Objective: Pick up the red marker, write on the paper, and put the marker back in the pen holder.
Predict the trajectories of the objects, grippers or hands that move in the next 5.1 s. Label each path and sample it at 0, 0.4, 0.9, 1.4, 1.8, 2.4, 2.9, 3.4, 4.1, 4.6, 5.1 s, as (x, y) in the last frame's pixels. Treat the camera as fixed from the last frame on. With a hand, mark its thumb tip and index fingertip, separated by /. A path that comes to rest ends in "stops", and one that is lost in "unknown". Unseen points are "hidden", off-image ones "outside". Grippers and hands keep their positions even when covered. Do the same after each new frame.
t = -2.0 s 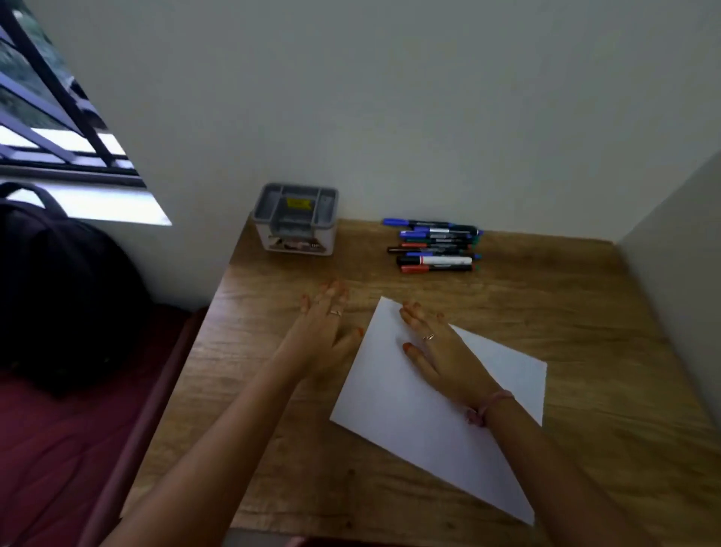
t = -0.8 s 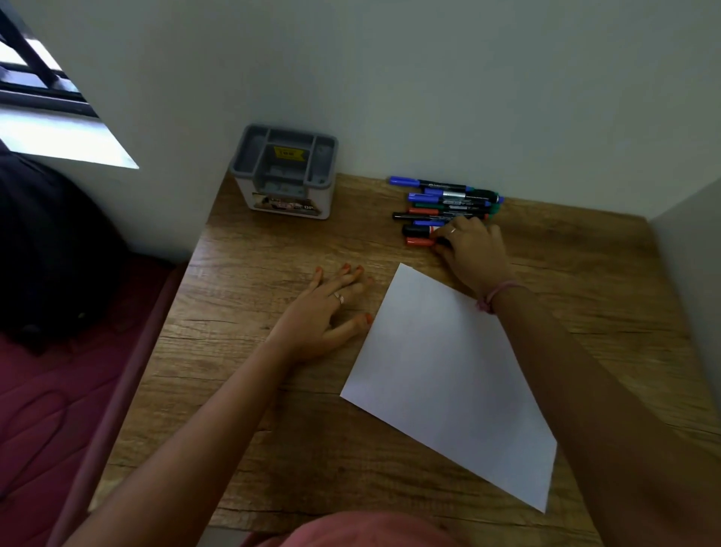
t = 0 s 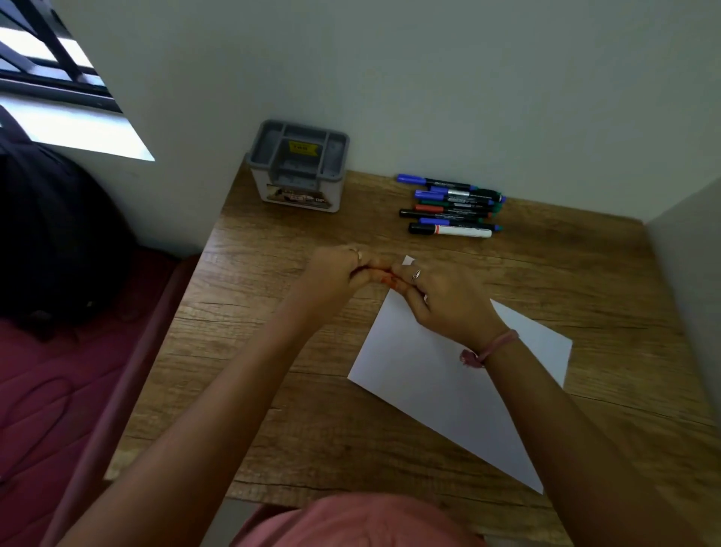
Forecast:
thin marker with red cap: (397, 280) (392, 316) (438, 346) (408, 382) (392, 355) (392, 356) (390, 358) (389, 354) (388, 354) (390, 351) (394, 348)
left hand: (385, 271)/(389, 260) (363, 303)/(370, 290) (334, 300)/(335, 308) (366, 338)/(351, 296) stops
right hand: (396, 281)/(389, 270) (378, 311)/(371, 276) (416, 334)/(392, 323) (374, 372)/(363, 360) (357, 368)/(355, 363) (357, 373)/(355, 371) (358, 375)/(355, 373) (356, 371)/(357, 370) (357, 367)/(358, 366) (361, 364)/(359, 362) (363, 359)/(359, 356)

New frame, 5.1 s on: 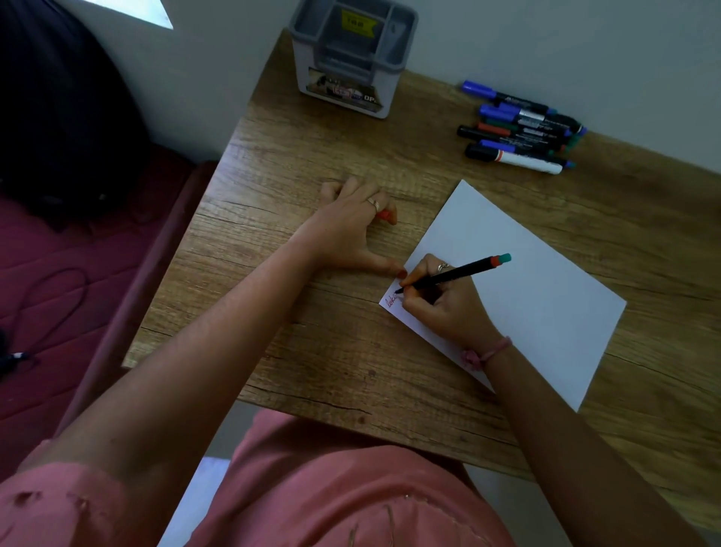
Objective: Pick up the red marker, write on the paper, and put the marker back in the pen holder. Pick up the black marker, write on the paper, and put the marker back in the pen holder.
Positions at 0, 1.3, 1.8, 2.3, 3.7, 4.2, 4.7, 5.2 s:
thin marker with red cap: (454, 274) (408, 228) (413, 208) (408, 185) (400, 5) stops
left hand: (405, 268)/(395, 219) (370, 216)/(376, 212) (378, 208)/(386, 188) (377, 179)/(390, 157) outside outside (460, 148)/(472, 140) (459, 152)/(465, 129)
right hand: (403, 286)/(399, 282) (412, 225)/(389, 204) (438, 214)/(435, 200) (434, 186)/(429, 217) (434, 220)/(444, 207) (439, 210)/(452, 186) (513, 173)/(509, 150) (509, 147)/(501, 141)

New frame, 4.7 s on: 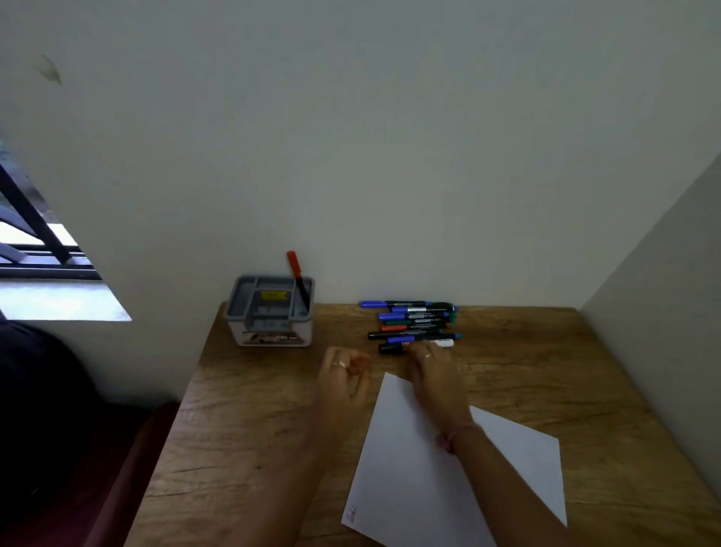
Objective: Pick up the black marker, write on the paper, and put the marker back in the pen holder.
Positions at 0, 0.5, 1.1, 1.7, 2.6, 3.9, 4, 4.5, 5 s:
white marker with black cap: (415, 346) (404, 347) (398, 384) (387, 393) (436, 390) (394, 451) (392, 446) (392, 456) (390, 454)
left hand: (364, 365)/(369, 360) (364, 370)/(362, 353) (377, 357)/(390, 351) (365, 365)/(380, 368) (350, 365)/(358, 364) (363, 449)/(366, 421) (363, 450)/(370, 423) (360, 459)/(365, 424) (361, 460)/(370, 424)
right hand: (415, 361)/(406, 345) (403, 346)/(397, 341) (380, 375)/(399, 406) (373, 383)/(388, 413) (400, 388)/(429, 396) (373, 466)/(370, 463) (369, 461)/(371, 462) (368, 469)/(374, 472) (365, 466)/(374, 469)

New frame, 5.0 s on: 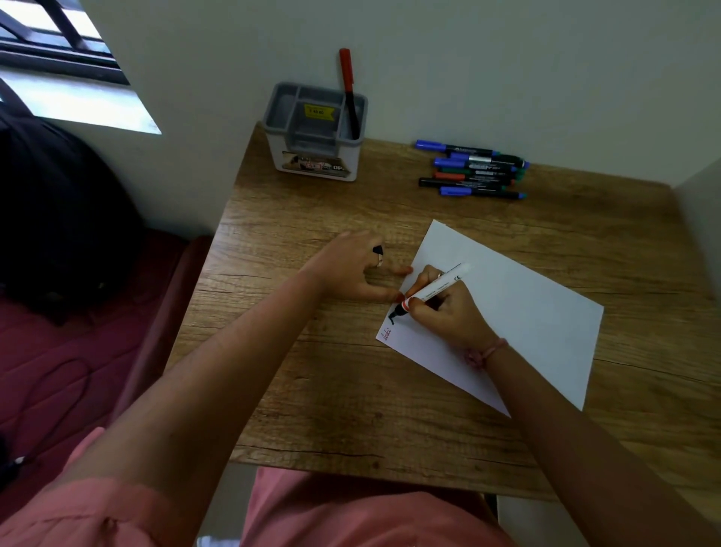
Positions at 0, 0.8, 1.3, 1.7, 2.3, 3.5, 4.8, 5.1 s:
white marker with black cap: (431, 290) (434, 290) (437, 286) (439, 282) (440, 281) (464, 233) (423, 220) (394, 178)
left hand: (401, 292)/(412, 264) (399, 292)/(412, 263) (400, 287)/(412, 263) (400, 287)/(411, 264) (400, 287)/(412, 263) (393, 193)/(400, 185) (379, 186)/(383, 166) (366, 146)/(358, 123)
right hand: (405, 296)/(412, 302) (409, 298)/(417, 301) (409, 294)/(418, 297) (411, 291)/(419, 293) (411, 290)/(419, 291) (456, 232)/(466, 229) (426, 220)/(426, 225) (437, 217)/(441, 197)

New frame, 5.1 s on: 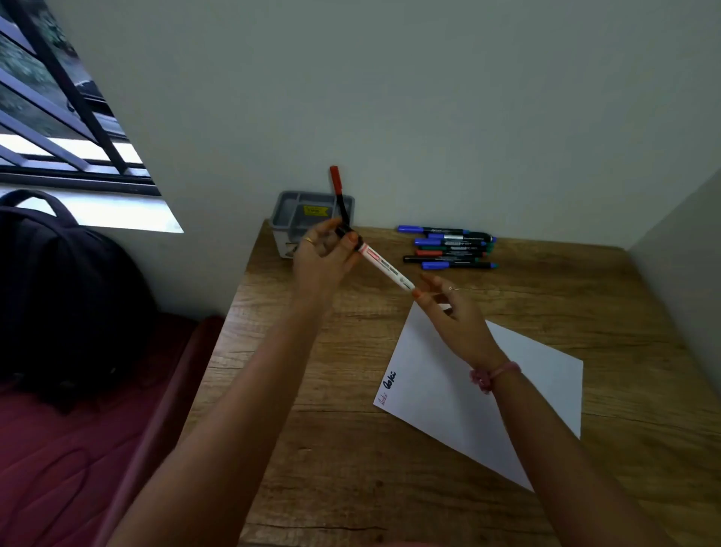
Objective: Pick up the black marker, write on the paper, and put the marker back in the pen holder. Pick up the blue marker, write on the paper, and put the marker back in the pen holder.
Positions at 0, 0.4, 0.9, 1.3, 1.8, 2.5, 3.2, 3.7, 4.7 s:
white marker with black cap: (377, 261) (321, 187) (339, 199) stops
thin marker with blue cap: (460, 265) (460, 265) (460, 265) (460, 265) (460, 265) (457, 260) (455, 283) (458, 284) (472, 320)
left hand: (352, 239)/(345, 222) (307, 170)/(295, 156) (340, 181)/(330, 166) (339, 175)/(319, 163) (436, 245)/(441, 240) (434, 262)/(431, 256) (437, 288)/(434, 304) (442, 295)/(424, 331) (389, 342)/(381, 329)
right hand: (416, 290)/(419, 273) (422, 323)/(418, 309) (423, 320)/(417, 307) (424, 320)/(417, 306) (424, 320)/(417, 307) (425, 319)/(417, 306) (442, 283)/(426, 292) (443, 288)/(430, 302) (453, 319)/(449, 323)

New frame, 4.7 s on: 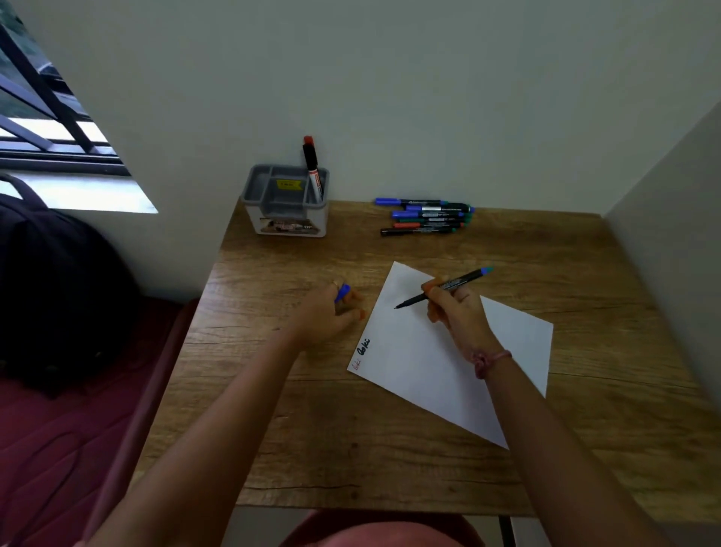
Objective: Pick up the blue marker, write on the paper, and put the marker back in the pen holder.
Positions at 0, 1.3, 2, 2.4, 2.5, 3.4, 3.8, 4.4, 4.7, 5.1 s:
thin marker with blue cap: (445, 288) (405, 305) (408, 304) (409, 302) (410, 303) (409, 298) (417, 287) (405, 255) (396, 258) (390, 265)
left hand: (364, 312)/(356, 300) (374, 311)/(365, 279) (374, 314)/(365, 283) (374, 314)/(365, 283) (376, 314)/(368, 282) (375, 313)/(366, 283) (368, 286)/(366, 286) (345, 288)/(354, 294) (342, 287)/(359, 292) (339, 284)/(353, 290)
right hand: (426, 287)/(421, 290) (378, 321)/(377, 322) (379, 318)/(379, 321) (379, 315)/(378, 318) (381, 316)/(381, 319) (379, 313)/(377, 312) (391, 301)/(386, 300) (384, 257)/(383, 258) (376, 261)/(377, 261) (378, 272)/(373, 263)

